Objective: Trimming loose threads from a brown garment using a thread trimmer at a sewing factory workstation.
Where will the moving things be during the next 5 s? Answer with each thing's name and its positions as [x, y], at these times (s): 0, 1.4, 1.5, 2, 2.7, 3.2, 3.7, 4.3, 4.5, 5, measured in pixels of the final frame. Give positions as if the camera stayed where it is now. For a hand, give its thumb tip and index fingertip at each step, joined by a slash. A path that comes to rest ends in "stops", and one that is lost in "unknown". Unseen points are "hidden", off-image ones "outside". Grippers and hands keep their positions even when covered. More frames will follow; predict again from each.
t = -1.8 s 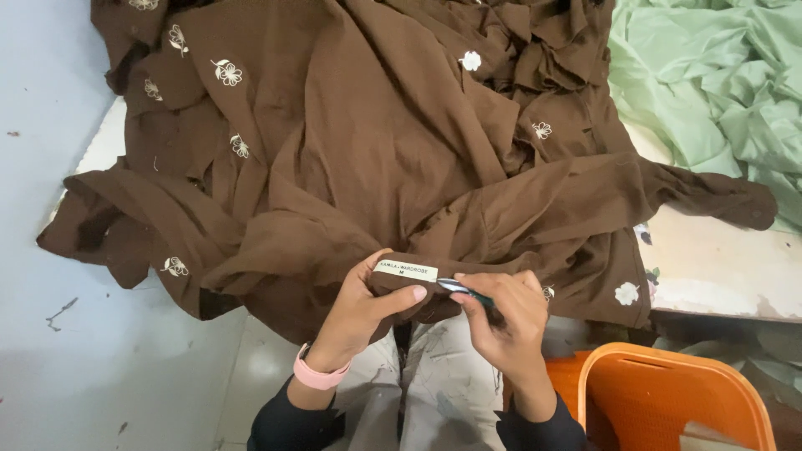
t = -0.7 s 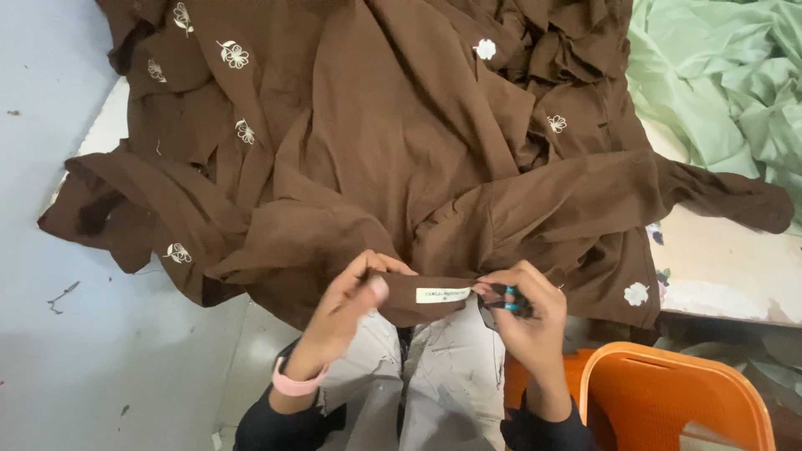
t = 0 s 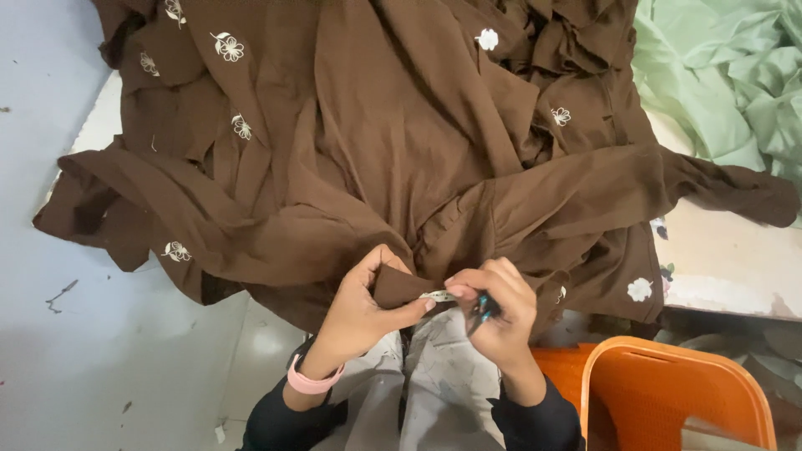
teal thread trimmer: [482, 309] [464, 299] [462, 298] [475, 327] [526, 346] [588, 266] [578, 259] [455, 290] stops
left hand: [428, 299]/[404, 286] [429, 297]/[404, 287] [431, 295]/[402, 285] [433, 298]/[408, 283] [435, 308]/[419, 280] [357, 286]/[361, 272] [369, 272]/[371, 259] [402, 281]/[421, 280] [407, 285]/[423, 293] [413, 293]/[415, 303]
right hand: [447, 279]/[442, 289] [445, 300]/[450, 298] [445, 299]/[449, 293] [453, 294]/[453, 292] [492, 329]/[502, 313] [559, 239]/[556, 246] [558, 229]/[557, 234] [438, 296]/[446, 276] [437, 292]/[444, 279] [442, 289]/[446, 284]

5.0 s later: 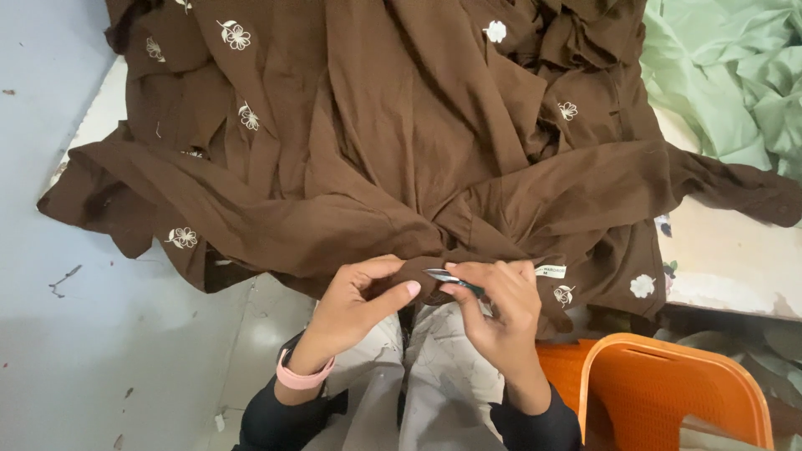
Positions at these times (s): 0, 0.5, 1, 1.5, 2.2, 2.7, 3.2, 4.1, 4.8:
teal thread trimmer: [459, 282] [482, 320] [478, 328] [480, 335] [491, 332] [522, 331] [491, 309] [480, 309] [478, 307]
left hand: [417, 284]/[419, 294] [403, 295]/[397, 308] [415, 316]/[405, 330] [420, 292]/[413, 304] [442, 286]/[439, 295] [450, 286]/[439, 309] stops
right hand: [446, 281]/[450, 276] [455, 290]/[468, 286] [461, 300]/[445, 297] [449, 311]/[449, 299] [458, 305]/[463, 286] [486, 309]/[494, 299] [483, 300]/[493, 309] [472, 299]/[490, 309] [468, 300]/[493, 306]

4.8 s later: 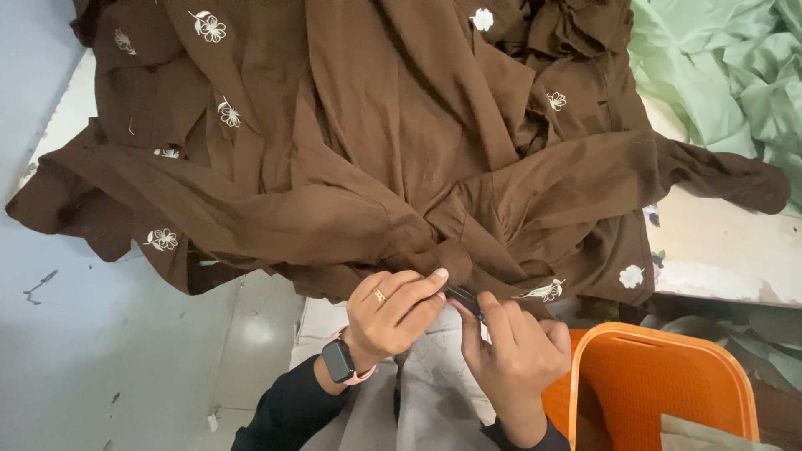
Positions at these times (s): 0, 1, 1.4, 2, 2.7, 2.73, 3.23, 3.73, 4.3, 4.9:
brown embroidered shirt: [403, 175] [405, 174] [404, 175] [399, 179] [398, 178] [397, 178] [396, 176] [401, 176] [405, 179] [389, 210]
teal thread trimmer: [469, 302] [484, 306] [504, 323] [477, 282] [477, 287] [477, 289] [468, 280] [498, 305] [467, 318] [631, 307]
left hand: [440, 284]/[431, 303] [431, 282]/[426, 306] [437, 279]/[416, 277] [432, 280]/[417, 281] [424, 285]/[433, 291] [422, 284]/[432, 291] [413, 276]/[430, 280] [378, 298]/[394, 302] [337, 280]/[370, 278] unknown
right hand: [458, 296]/[484, 301] [461, 295]/[485, 291] [463, 315]/[479, 291] [442, 284]/[452, 263] [462, 292]/[463, 277] [460, 296]/[462, 277] [457, 284]/[459, 277] [504, 295]/[477, 285] [471, 314]/[441, 283] [599, 309]/[596, 286]

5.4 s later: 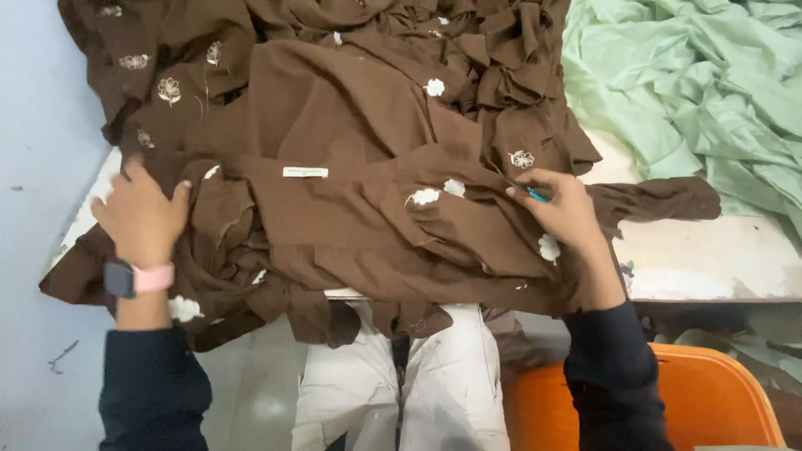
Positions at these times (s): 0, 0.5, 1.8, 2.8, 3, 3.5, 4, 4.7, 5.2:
brown embroidered shirt: [363, 219] [364, 217] [365, 197] [359, 196] [359, 196] [356, 193] [362, 211] [369, 212] [373, 217]
teal thread trimmer: [534, 193] [537, 197] [445, 286] [446, 243] [446, 242] [538, 238] [580, 218] [385, 220] [412, 222]
left hand: [191, 179]/[147, 164] [441, 200]/[436, 187] [402, 227]/[379, 253] [404, 226]/[384, 253] [395, 223]/[397, 244] [111, 197]/[133, 151] [269, 200]/[288, 185] [353, 219]/[357, 215] [349, 230]/[354, 229]
right hand: [510, 190]/[514, 184] [514, 197]/[521, 182] [449, 262]/[418, 254] [447, 240]/[448, 239] [451, 239]/[449, 238] [535, 246]/[533, 224] [545, 215]/[577, 195] [385, 229]/[386, 215] [390, 220]/[396, 204]

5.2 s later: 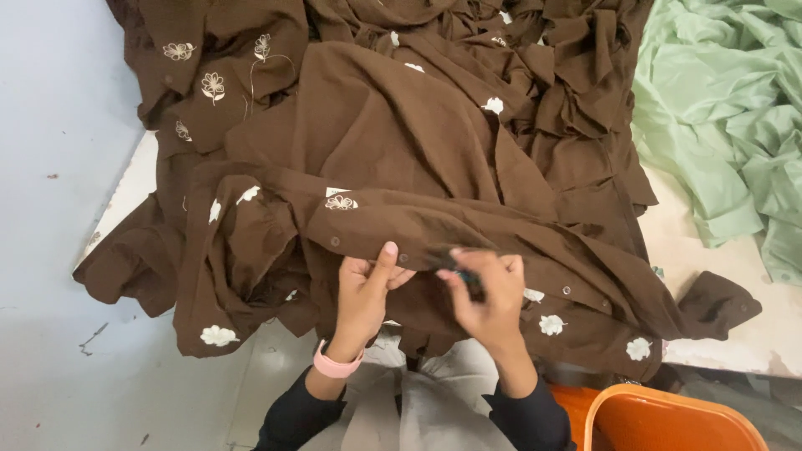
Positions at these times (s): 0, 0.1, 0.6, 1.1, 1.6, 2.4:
teal thread trimmer: [465, 274] [480, 256] [501, 278] [500, 283] [478, 283] [498, 258]
left hand: [388, 255]/[391, 251] [380, 246]/[382, 243] [433, 264]/[429, 257] [450, 270]/[449, 274] [449, 280]/[441, 279] [411, 246]/[384, 223]
right hand: [440, 267]/[449, 253] [449, 262]/[469, 239] [462, 269]/[470, 267] [482, 282]/[495, 267] [479, 288]/[483, 281] [475, 246]/[469, 224]

